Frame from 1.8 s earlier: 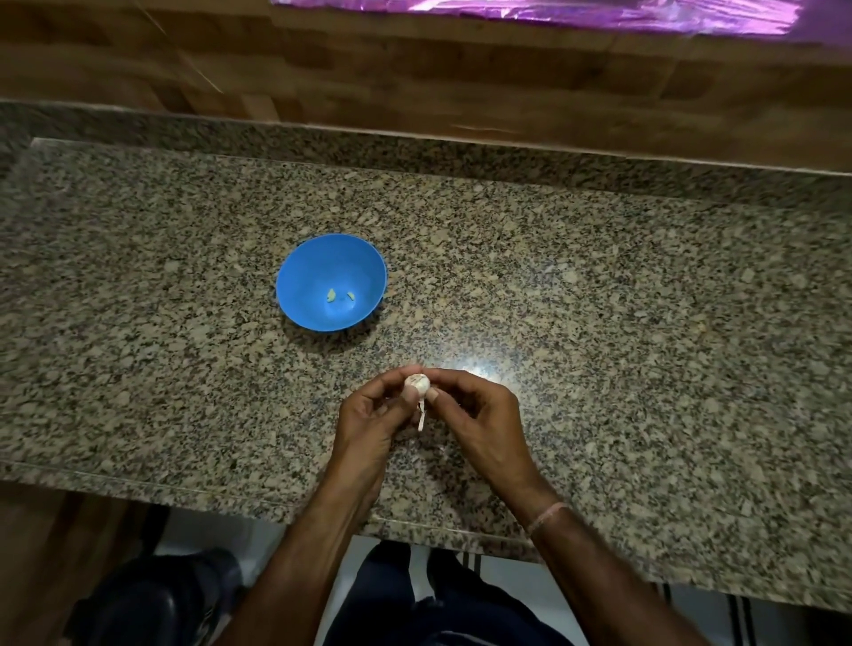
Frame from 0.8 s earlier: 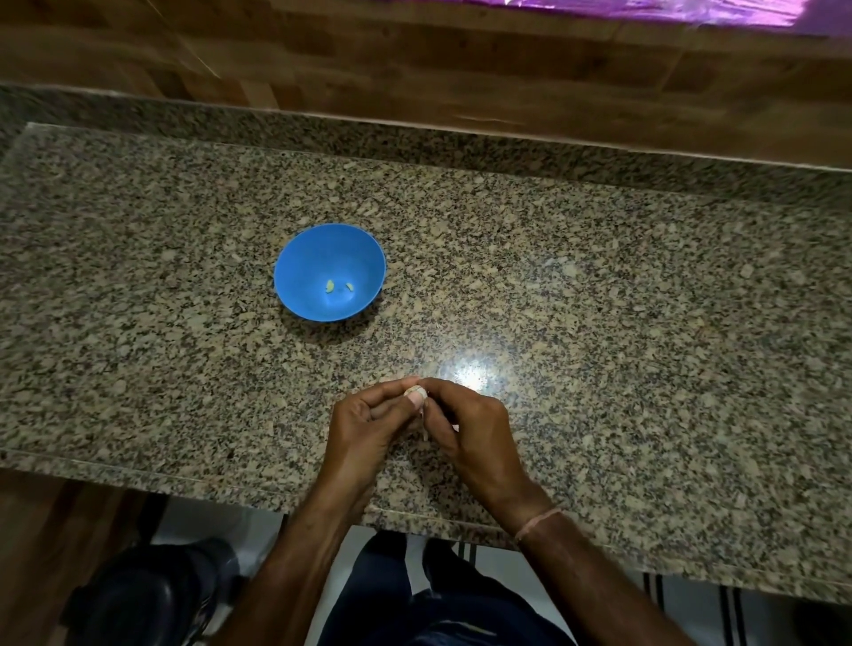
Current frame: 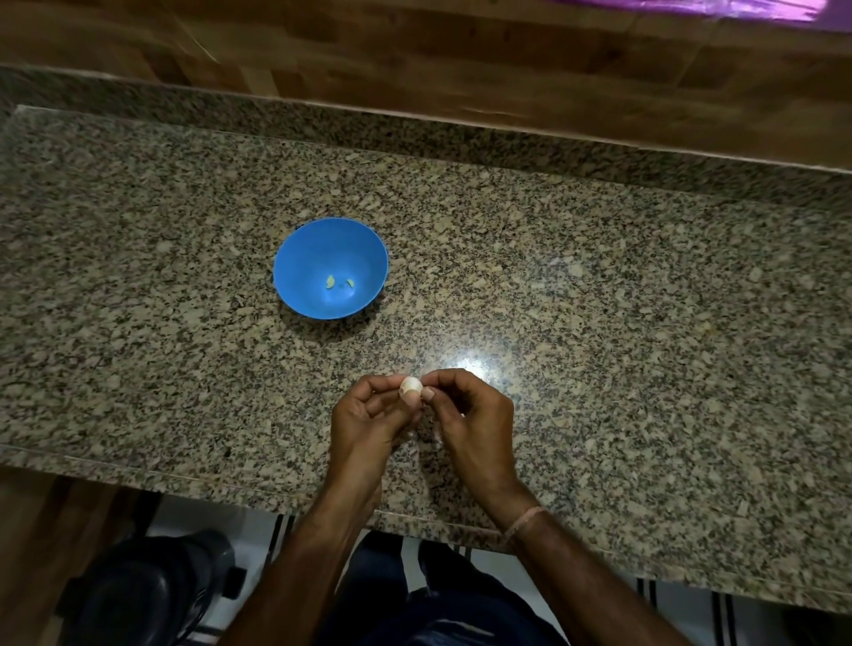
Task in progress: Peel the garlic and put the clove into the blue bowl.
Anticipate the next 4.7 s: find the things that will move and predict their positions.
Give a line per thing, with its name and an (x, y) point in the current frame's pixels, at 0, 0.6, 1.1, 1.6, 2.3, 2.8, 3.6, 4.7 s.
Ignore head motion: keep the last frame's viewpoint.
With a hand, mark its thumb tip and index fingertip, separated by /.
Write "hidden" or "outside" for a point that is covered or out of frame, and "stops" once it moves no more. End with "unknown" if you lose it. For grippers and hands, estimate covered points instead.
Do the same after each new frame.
garlic bulb with stem: (411, 386) (406, 385) (409, 385) (414, 390) (421, 398) (417, 403) (390, 399) (405, 384)
left hand: (414, 394)/(406, 381) (410, 393)/(406, 368) (410, 393)/(409, 372) (416, 393)/(416, 373) (420, 402)/(425, 383) (419, 405)/(420, 390) (394, 398)/(398, 385) (408, 390)/(411, 375)
right hand: (425, 391)/(424, 382) (424, 388)/(415, 369) (420, 393)/(413, 368) (426, 391)/(417, 370) (427, 400)/(421, 387) (424, 403)/(417, 395) (398, 397)/(389, 384) (412, 379)/(413, 378)

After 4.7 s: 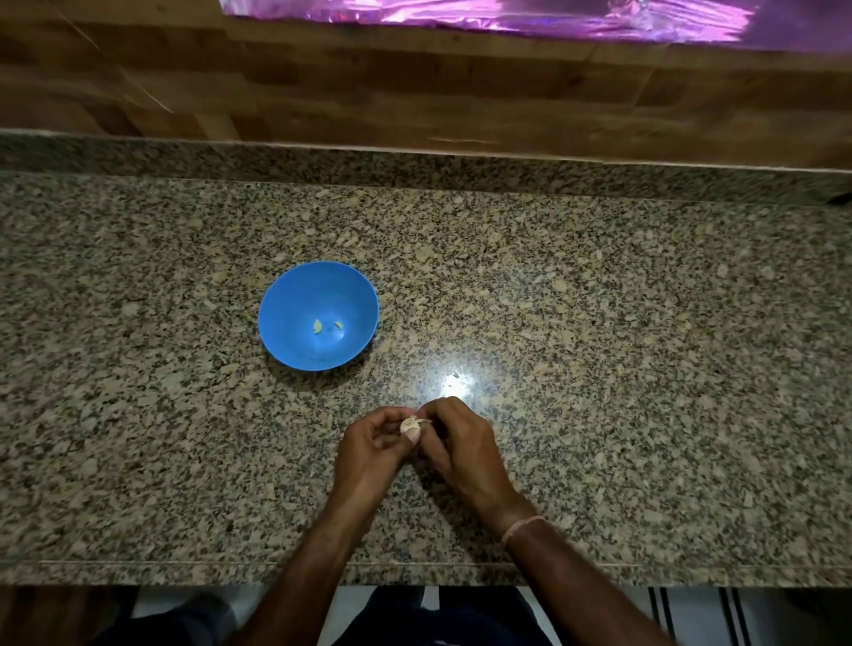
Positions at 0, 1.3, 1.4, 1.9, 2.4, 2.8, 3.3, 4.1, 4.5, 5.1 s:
garlic bulb with stem: (411, 426) (411, 400) stops
slender garlic clove: hidden (441, 439) (443, 444) (434, 464) (438, 477) (438, 478) (441, 466) (436, 467) stops
left hand: (416, 432)/(416, 416) (426, 408)/(404, 380) (428, 426)/(413, 406) (431, 459)/(439, 464) (432, 472)/(424, 463) (434, 474)/(423, 466) (437, 460)/(442, 469) (430, 459)/(430, 475) (427, 461)/(426, 476) (425, 464)/(429, 466)
right hand: (419, 421)/(420, 420) (449, 437)/(443, 440) (453, 444)/(448, 442) (437, 462)/(436, 457) (449, 474)/(456, 479) (450, 475)/(458, 483) (447, 469)/(444, 466) (445, 463)/(446, 476) stops

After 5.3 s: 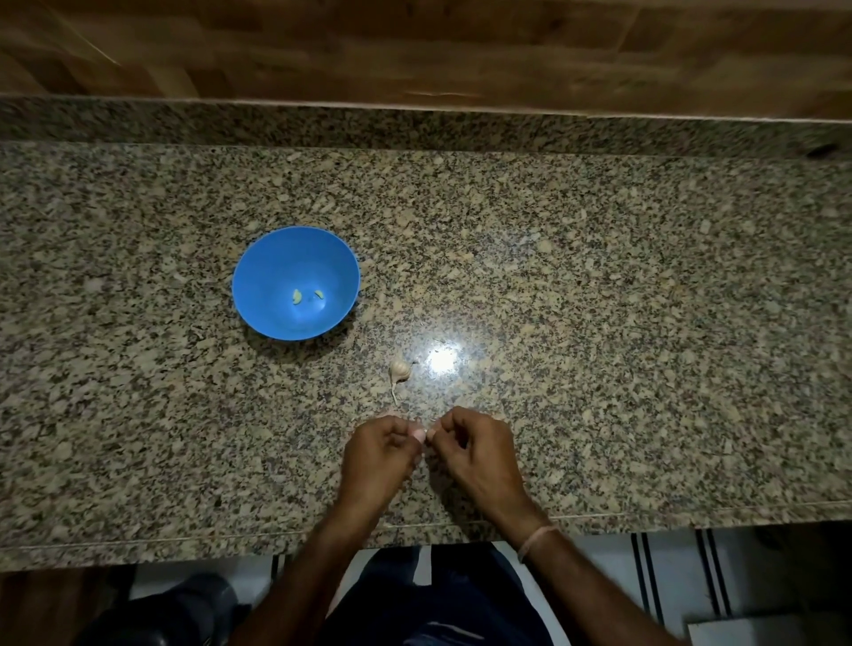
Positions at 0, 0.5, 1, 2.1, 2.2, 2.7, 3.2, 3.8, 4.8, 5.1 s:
left hand: (417, 431)/(420, 436) (418, 438)/(420, 434) (418, 431)/(421, 436) (411, 422)/(422, 438) (413, 422)/(424, 440) (412, 414)/(416, 424) (422, 415)/(429, 434) (420, 428)/(425, 423) (433, 433)/(420, 414) (431, 427)/(422, 415)
right hand: (434, 427)/(439, 442) (435, 432)/(440, 447) (432, 431)/(437, 450) (426, 423)/(427, 433) (427, 425)/(429, 433) (427, 416)/(435, 441) (436, 416)/(442, 440) (436, 430)/(431, 425) (439, 422)/(446, 414) (439, 422)/(443, 411)

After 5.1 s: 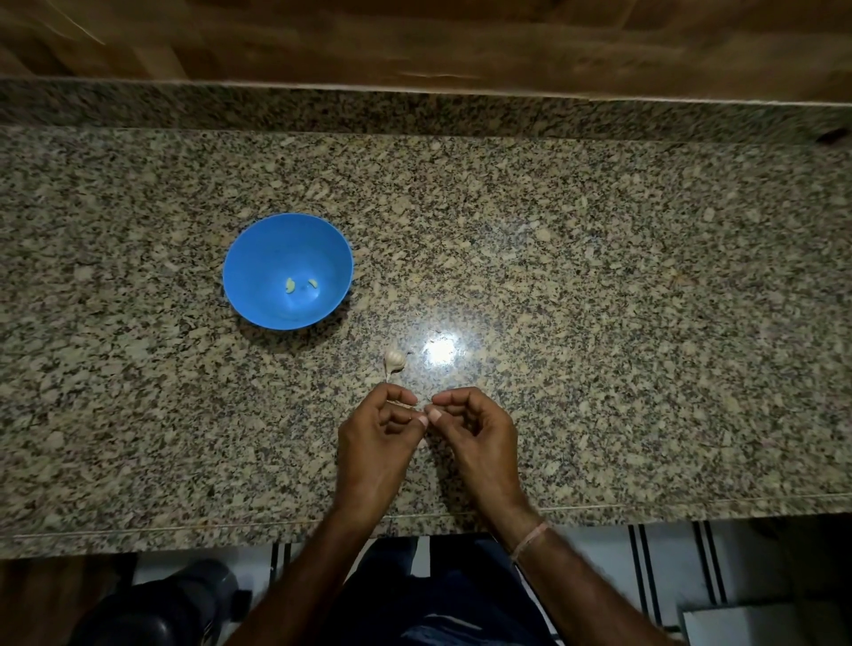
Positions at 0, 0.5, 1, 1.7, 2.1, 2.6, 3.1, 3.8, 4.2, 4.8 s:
left hand: (425, 417)/(415, 405) (414, 412)/(395, 400) (416, 410)/(422, 405) (411, 404)/(416, 418) (413, 405)/(424, 414) (418, 410)/(420, 426) (418, 411)/(421, 410) (396, 428)/(386, 405) (423, 414)/(400, 395) (390, 417)/(405, 417)
right hand: (433, 412)/(436, 401) (428, 417)/(433, 402) (435, 420)/(439, 402) (432, 418)/(420, 401) (429, 413)/(424, 408) (433, 410)/(423, 407) (432, 402)/(426, 419) (464, 421)/(462, 392) (459, 390)/(446, 374) (443, 402)/(431, 376)

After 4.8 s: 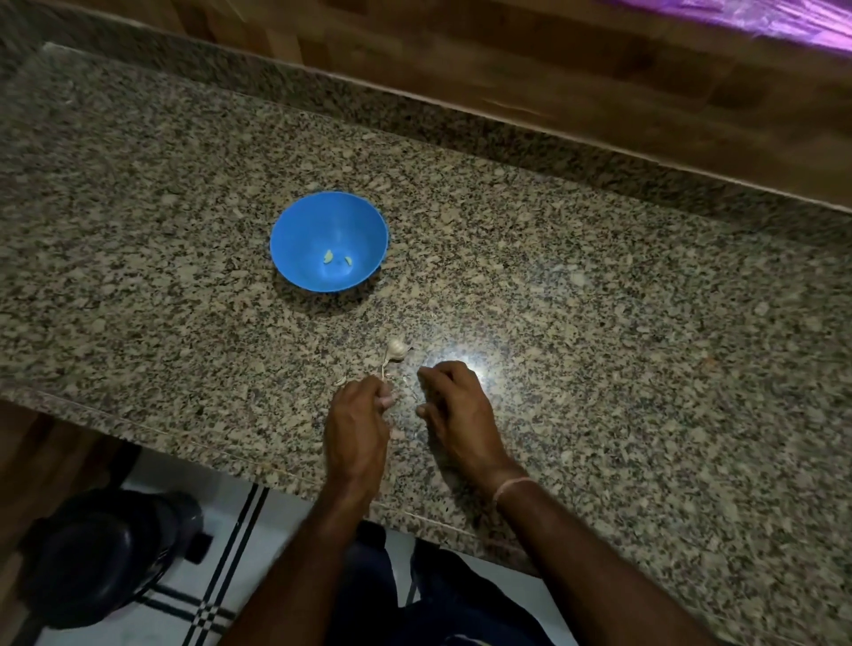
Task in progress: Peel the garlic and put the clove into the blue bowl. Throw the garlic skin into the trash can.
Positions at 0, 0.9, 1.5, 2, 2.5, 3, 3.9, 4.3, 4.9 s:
papery garlic skin: hidden (330, 433) outside outside hidden hidden hidden hidden hidden
left hand: (375, 401)/(387, 404) (302, 433)/(306, 436) outside outside (51, 584)/(67, 581) outside (323, 403)/(317, 377) (328, 374)/(336, 374) (380, 323)/(377, 304)
right hand: (428, 403)/(425, 375) (333, 425)/(328, 446) outside outside (57, 565)/(65, 566) outside (382, 392)/(386, 368) (407, 386)/(424, 349) (405, 369)/(424, 334)

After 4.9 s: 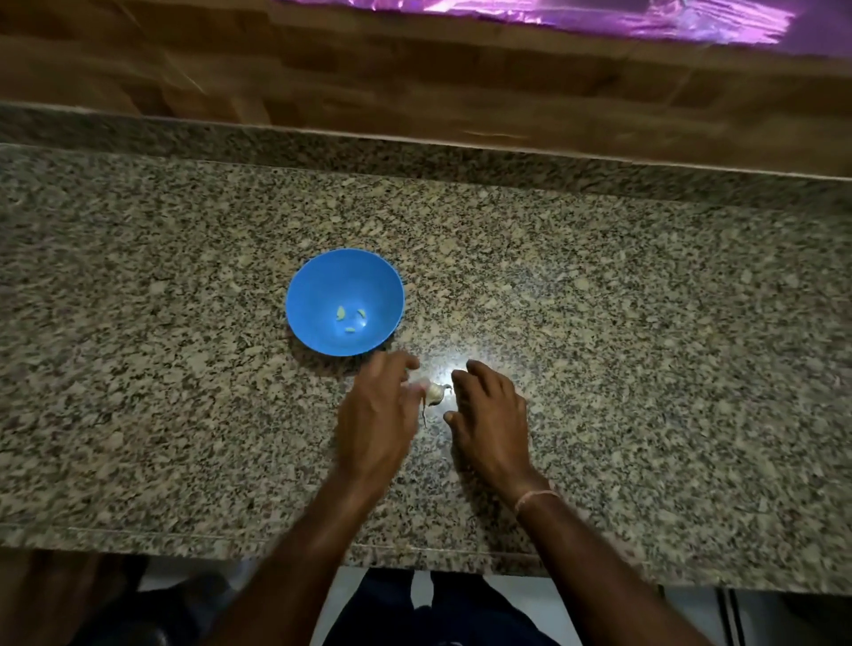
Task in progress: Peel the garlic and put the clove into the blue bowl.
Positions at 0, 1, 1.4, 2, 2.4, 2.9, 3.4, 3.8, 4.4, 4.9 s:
garlic bulb with stem: (434, 393) (483, 401) (487, 403) (479, 415) (476, 423) (425, 397) (417, 402) stops
left hand: (423, 377)/(415, 358) (487, 405)/(481, 385) (501, 412)/(485, 391) (488, 424)/(480, 409) (481, 433)/(479, 418) (444, 435)/(422, 409) (454, 480)/(444, 470) (457, 480)/(446, 472) (462, 476)/(456, 471) (462, 446)/(462, 466)
right hand: (447, 411)/(456, 371) (500, 406)/(499, 390) (508, 412)/(508, 402) (498, 417)/(492, 404) (489, 417)/(490, 419) (478, 466)/(481, 467) (480, 472)/(480, 479) (480, 470)/(480, 479) (479, 474)/(477, 475) (466, 461)/(465, 475)

